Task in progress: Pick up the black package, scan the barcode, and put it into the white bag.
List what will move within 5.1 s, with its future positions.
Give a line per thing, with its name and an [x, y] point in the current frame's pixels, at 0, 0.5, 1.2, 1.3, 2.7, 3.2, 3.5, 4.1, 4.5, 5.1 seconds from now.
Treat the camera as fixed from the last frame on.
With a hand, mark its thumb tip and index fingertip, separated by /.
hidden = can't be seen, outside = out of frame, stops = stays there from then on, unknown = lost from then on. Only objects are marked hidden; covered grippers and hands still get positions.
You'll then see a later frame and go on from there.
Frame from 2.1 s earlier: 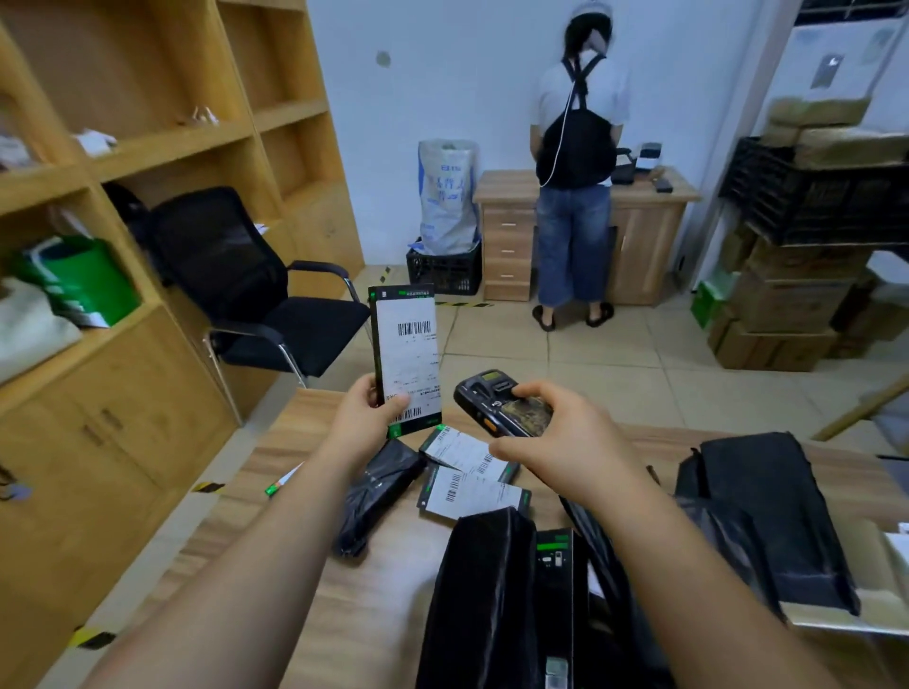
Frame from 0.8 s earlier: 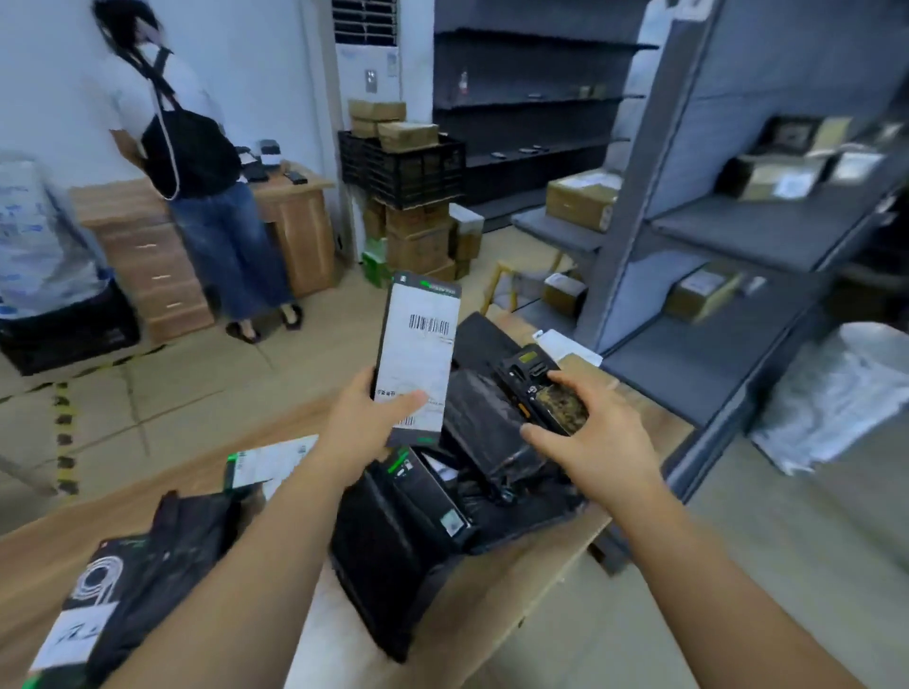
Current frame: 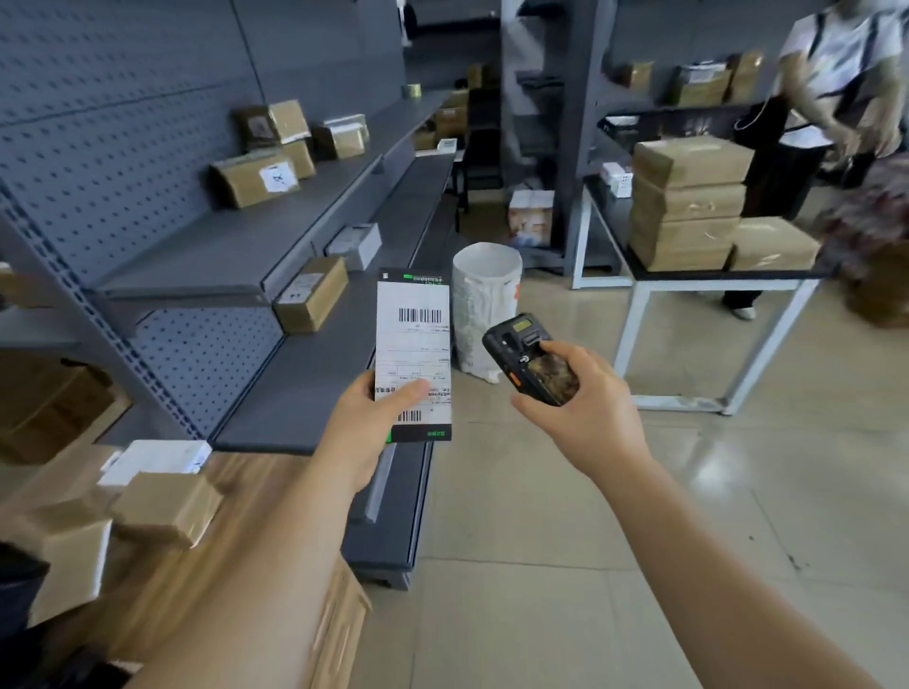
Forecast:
black handheld barcode scanner: [530, 361] [532, 256] [539, 195] [545, 184] [511, 206] [509, 233] [501, 244] [498, 256] [496, 236] [479, 170]
slim black package with white label: [413, 355] [456, 247] [483, 184] [496, 169] [481, 209] [482, 262] [481, 283] [479, 309] [479, 268] hidden
left hand: [427, 384]/[417, 368] [462, 273]/[456, 262] [486, 206]/[481, 201] [500, 187]/[492, 186] [482, 216]/[479, 215] [480, 260]/[477, 264] [473, 279]/[475, 281] [476, 304]/[475, 310] [475, 259]/[472, 261] [466, 178]/[460, 175]
right hand: [515, 396]/[538, 343] [520, 277]/[539, 244] [534, 211]/[544, 188] [541, 199]/[550, 177] [509, 212]/[514, 205] [507, 236]/[510, 232] [500, 246]/[503, 243] [496, 259]/[500, 255] [494, 241]/[498, 235] [483, 178]/[477, 168]

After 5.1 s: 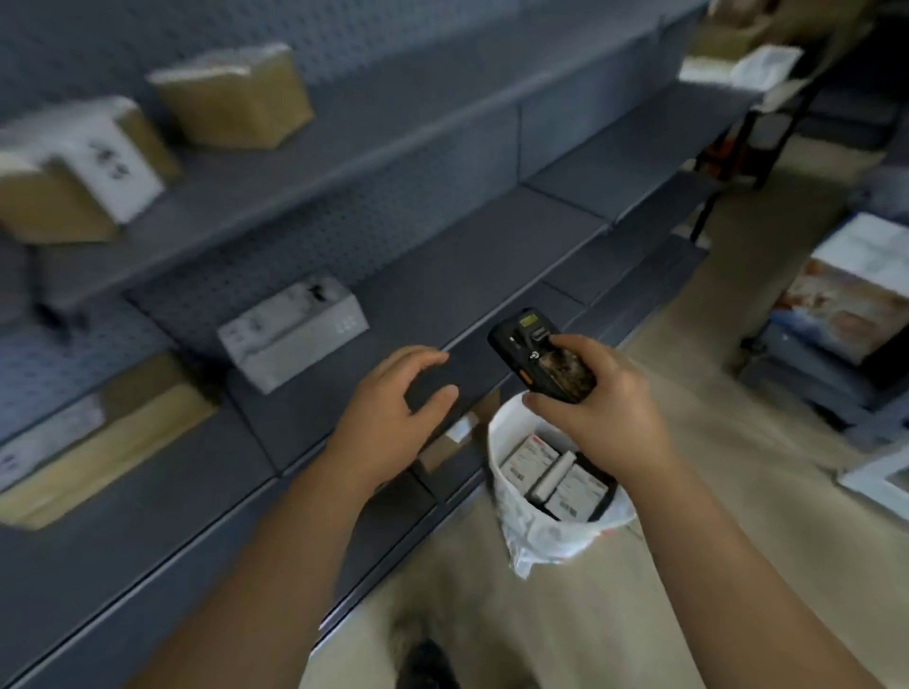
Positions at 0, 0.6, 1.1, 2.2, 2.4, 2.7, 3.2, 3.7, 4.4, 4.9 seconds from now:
black handheld barcode scanner: [541, 357] outside hidden hidden hidden hidden hidden outside outside outside
left hand: [450, 387]/[449, 359] outside unknown
right hand: [527, 399]/[547, 340] outside unknown

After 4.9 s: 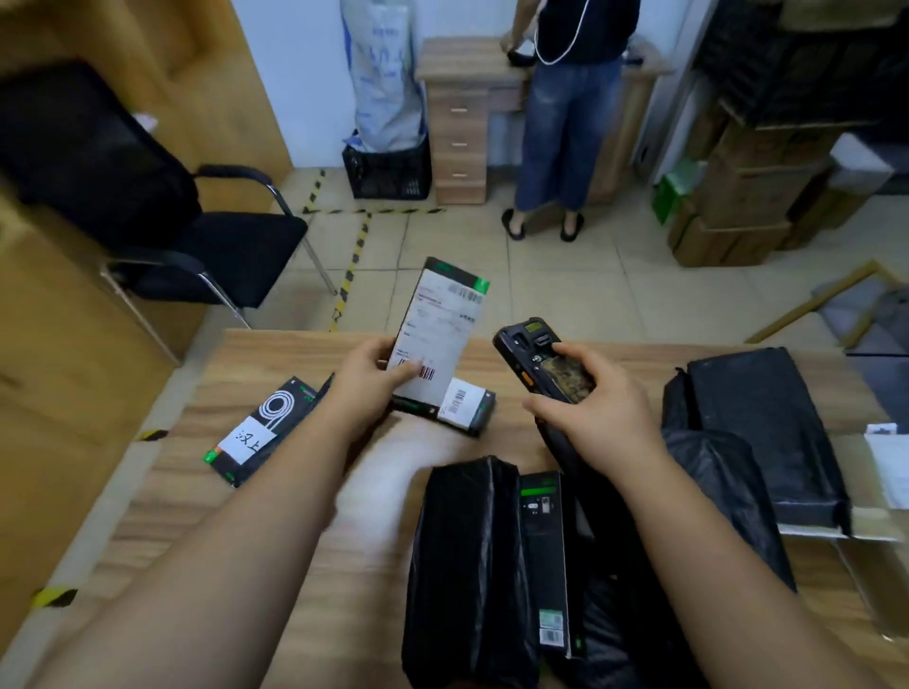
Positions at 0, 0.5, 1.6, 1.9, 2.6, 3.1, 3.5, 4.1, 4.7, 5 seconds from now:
black handheld barcode scanner: [544, 364] [475, 341] [482, 414] outside hidden hidden hidden hidden hidden hidden
slim black package with white label: [436, 334] [318, 285] [311, 322] [706, 504] hidden hidden hidden hidden hidden hidden
left hand: [419, 362]/[413, 344] [328, 326]/[303, 308] [335, 358]/[334, 311] [688, 548]/[711, 497] unknown
right hand: [525, 402]/[548, 348] [471, 400]/[477, 317] [438, 468]/[504, 383] outside unknown

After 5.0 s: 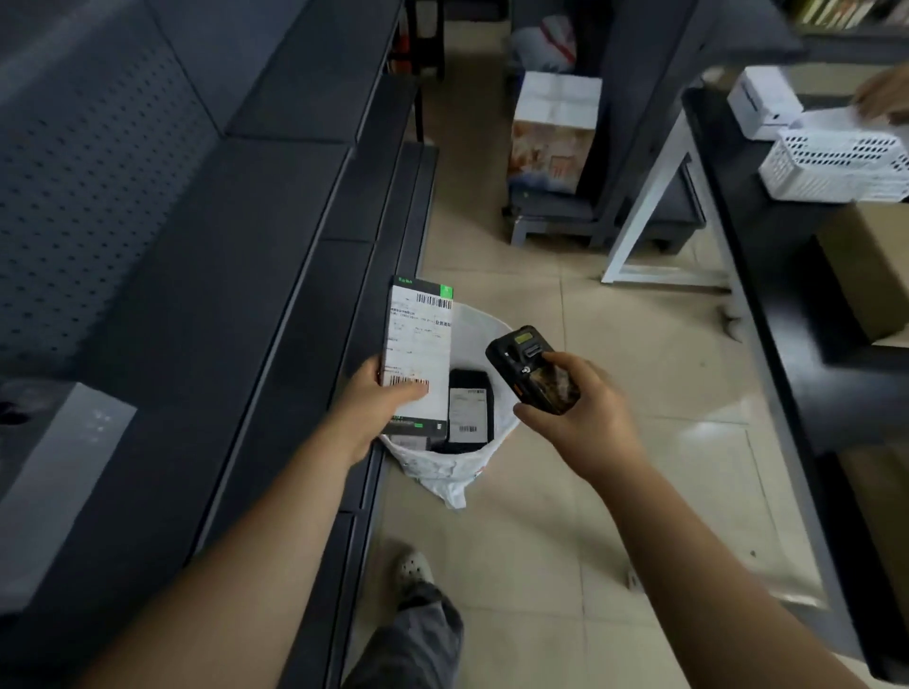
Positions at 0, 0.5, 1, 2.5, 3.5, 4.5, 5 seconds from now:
black handheld barcode scanner: [533, 371] [493, 357] [482, 362] [486, 367] [473, 334] hidden hidden
slim black package with white label: [418, 358] [439, 383] [453, 442] [476, 464] [455, 407] hidden hidden
left hand: [425, 391]/[416, 365] [430, 395]/[426, 372] [443, 439]/[451, 427] [463, 454]/[468, 451] [419, 353]/[413, 335] unknown
right hand: [519, 411]/[540, 357] [484, 381]/[497, 350] [477, 380]/[487, 353] [477, 383]/[489, 357] [469, 361]/[476, 321] unknown

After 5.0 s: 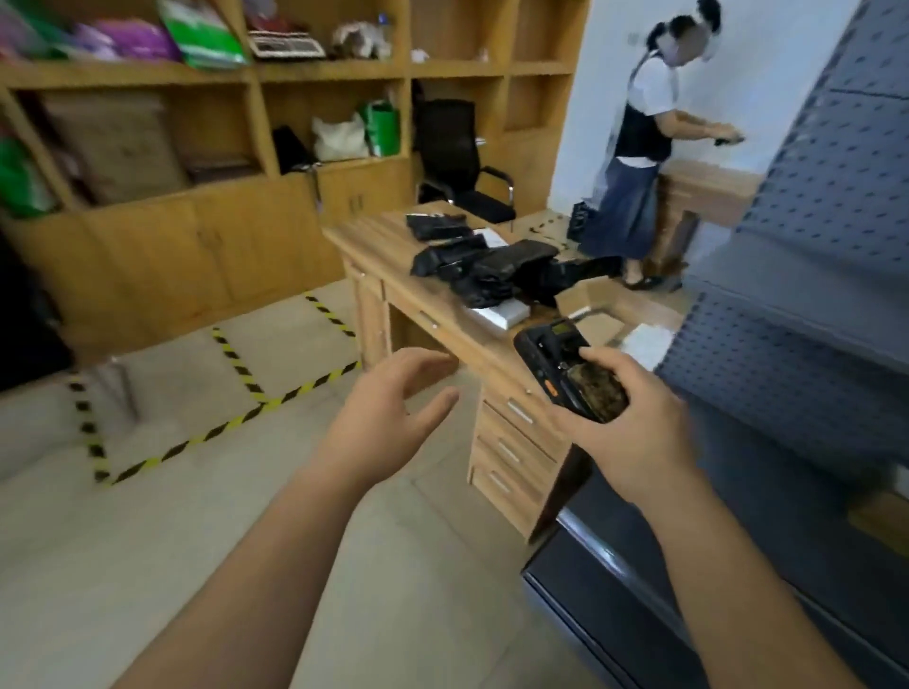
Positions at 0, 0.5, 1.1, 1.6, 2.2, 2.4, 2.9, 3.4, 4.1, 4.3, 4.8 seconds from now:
black handheld barcode scanner: [571, 371] [321, 238] [353, 181] [419, 169] [490, 178] [504, 191] [517, 220] [522, 217] [516, 214] [512, 202] [486, 131]
slim black package with white label: [490, 237] [490, 237] [490, 237] [490, 237] [490, 237] [490, 237] [490, 237] [499, 233] [491, 232] [488, 216] [476, 115]
left hand: [455, 392]/[452, 360] [245, 251]/[240, 235] [301, 182]/[303, 173] [373, 165]/[380, 159] [452, 177]/[457, 173] [469, 189]/[474, 186] [493, 236]/[490, 231] [481, 246]/[496, 240] [480, 246]/[479, 234] [478, 225]/[479, 224] [469, 137]/[467, 128]
right hand: [547, 413]/[572, 356] [313, 268]/[325, 230] [342, 198]/[357, 174] [403, 181]/[426, 165] [478, 186]/[496, 175] [492, 198]/[510, 189] [505, 224]/[524, 218] [510, 221]/[528, 216] [505, 218]/[524, 212] [500, 207]/[519, 200] [474, 140]/[493, 128]

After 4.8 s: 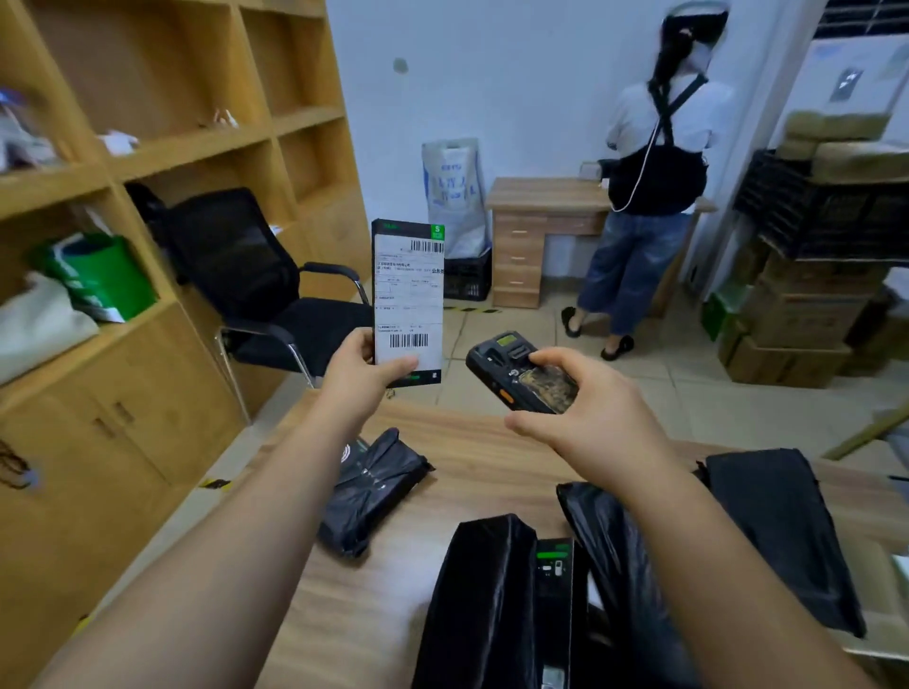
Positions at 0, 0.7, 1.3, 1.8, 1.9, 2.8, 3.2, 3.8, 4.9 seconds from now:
black handheld barcode scanner: [521, 375] [316, 442] [351, 445] [751, 638] outside hidden hidden hidden hidden
slim black package with white label: [408, 303] [287, 299] [349, 305] [594, 426] [749, 539] hidden hidden hidden hidden
left hand: [414, 360]/[397, 339] [287, 357]/[271, 331] [336, 358]/[323, 328] [578, 475]/[578, 434] [714, 599]/[728, 560] unknown
right hand: [505, 420]/[524, 354] [292, 494]/[331, 425] [321, 492]/[368, 425] [663, 671]/[789, 610] outside unknown

